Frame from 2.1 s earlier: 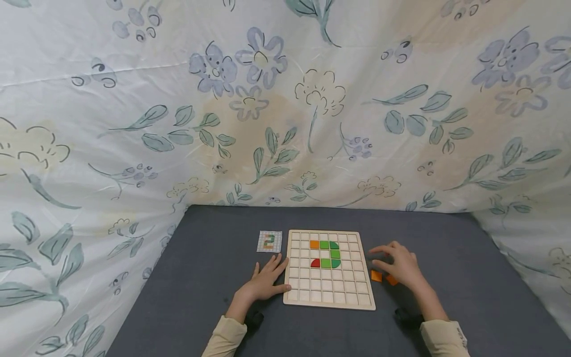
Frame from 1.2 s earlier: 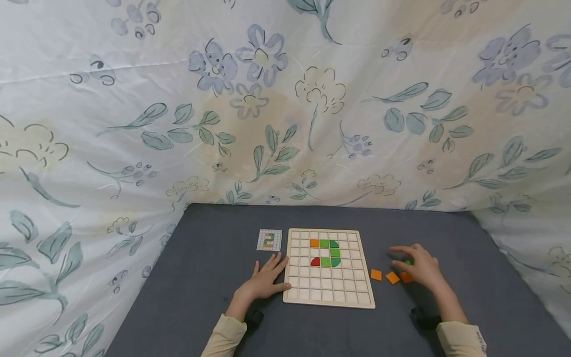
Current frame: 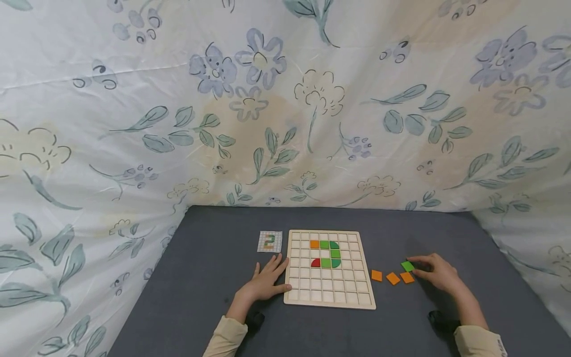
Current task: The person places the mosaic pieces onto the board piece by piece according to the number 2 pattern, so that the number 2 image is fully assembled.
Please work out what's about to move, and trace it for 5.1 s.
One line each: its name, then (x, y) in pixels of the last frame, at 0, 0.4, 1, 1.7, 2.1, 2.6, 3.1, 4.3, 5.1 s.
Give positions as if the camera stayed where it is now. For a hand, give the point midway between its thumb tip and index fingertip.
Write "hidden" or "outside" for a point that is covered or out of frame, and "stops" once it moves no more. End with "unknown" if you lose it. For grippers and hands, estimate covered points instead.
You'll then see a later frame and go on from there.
green square tile: (408, 266) (407, 266) (402, 261) (384, 258) (372, 258) (360, 259) (350, 261) (326, 264) (317, 271)
right hand: (414, 268) (414, 269) (410, 266) (392, 262) (379, 261) (365, 262) (355, 264) (332, 270) (322, 274)

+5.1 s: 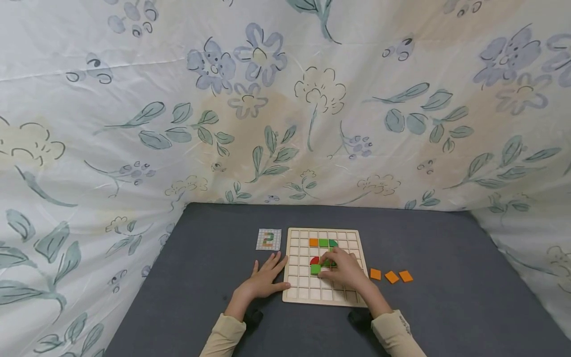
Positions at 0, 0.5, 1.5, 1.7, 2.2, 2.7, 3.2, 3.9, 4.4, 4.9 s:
right hand: (320, 272) (320, 274) (320, 274) (320, 274) (323, 273) (328, 273) (339, 273) (357, 272) (366, 275) (373, 277)

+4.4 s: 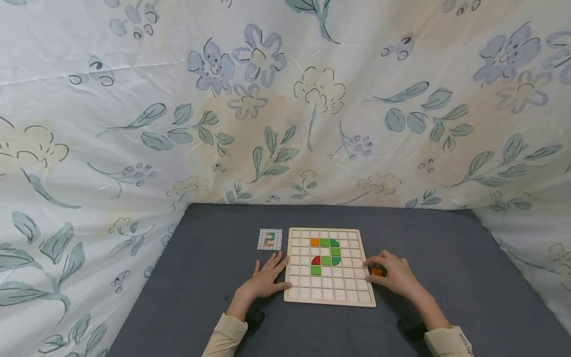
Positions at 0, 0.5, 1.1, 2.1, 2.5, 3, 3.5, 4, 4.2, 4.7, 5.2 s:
orange square tile: (377, 272) (377, 272) (377, 273) (365, 266) (350, 267) (335, 270) (325, 274) (318, 276) (317, 278) (316, 281) (315, 283)
right hand: (367, 274) (374, 275) (382, 277) (370, 269) (355, 270) (340, 273) (329, 277) (322, 280) (321, 281) (320, 284) (320, 286)

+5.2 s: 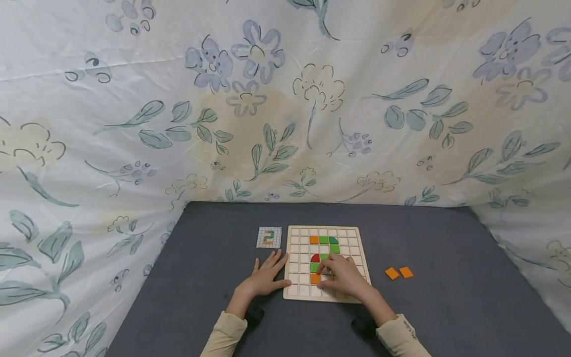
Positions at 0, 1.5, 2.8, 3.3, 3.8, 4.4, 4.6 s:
right hand: (320, 283) (335, 275) (363, 273) (376, 273) (385, 273) (395, 272) (395, 272)

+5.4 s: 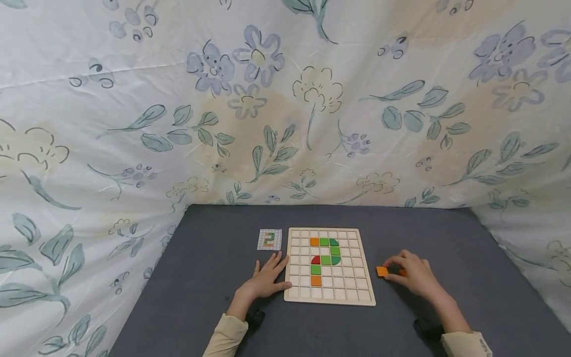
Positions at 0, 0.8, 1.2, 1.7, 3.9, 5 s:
orange square tile: (382, 271) (366, 265) (358, 266) (348, 269) (328, 282) (328, 282)
right hand: (387, 274) (371, 269) (362, 270) (353, 273) (336, 283) (356, 278)

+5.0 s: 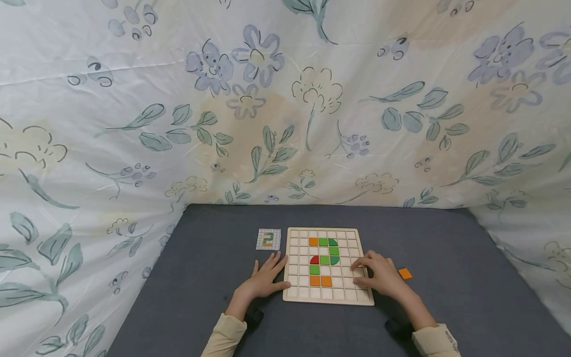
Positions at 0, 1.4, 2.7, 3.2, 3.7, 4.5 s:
orange square tile: (405, 274) hidden (405, 274) (405, 274) (400, 273) (376, 264)
right hand: (355, 278) (380, 275) (406, 276) (408, 277) (403, 277) (379, 267)

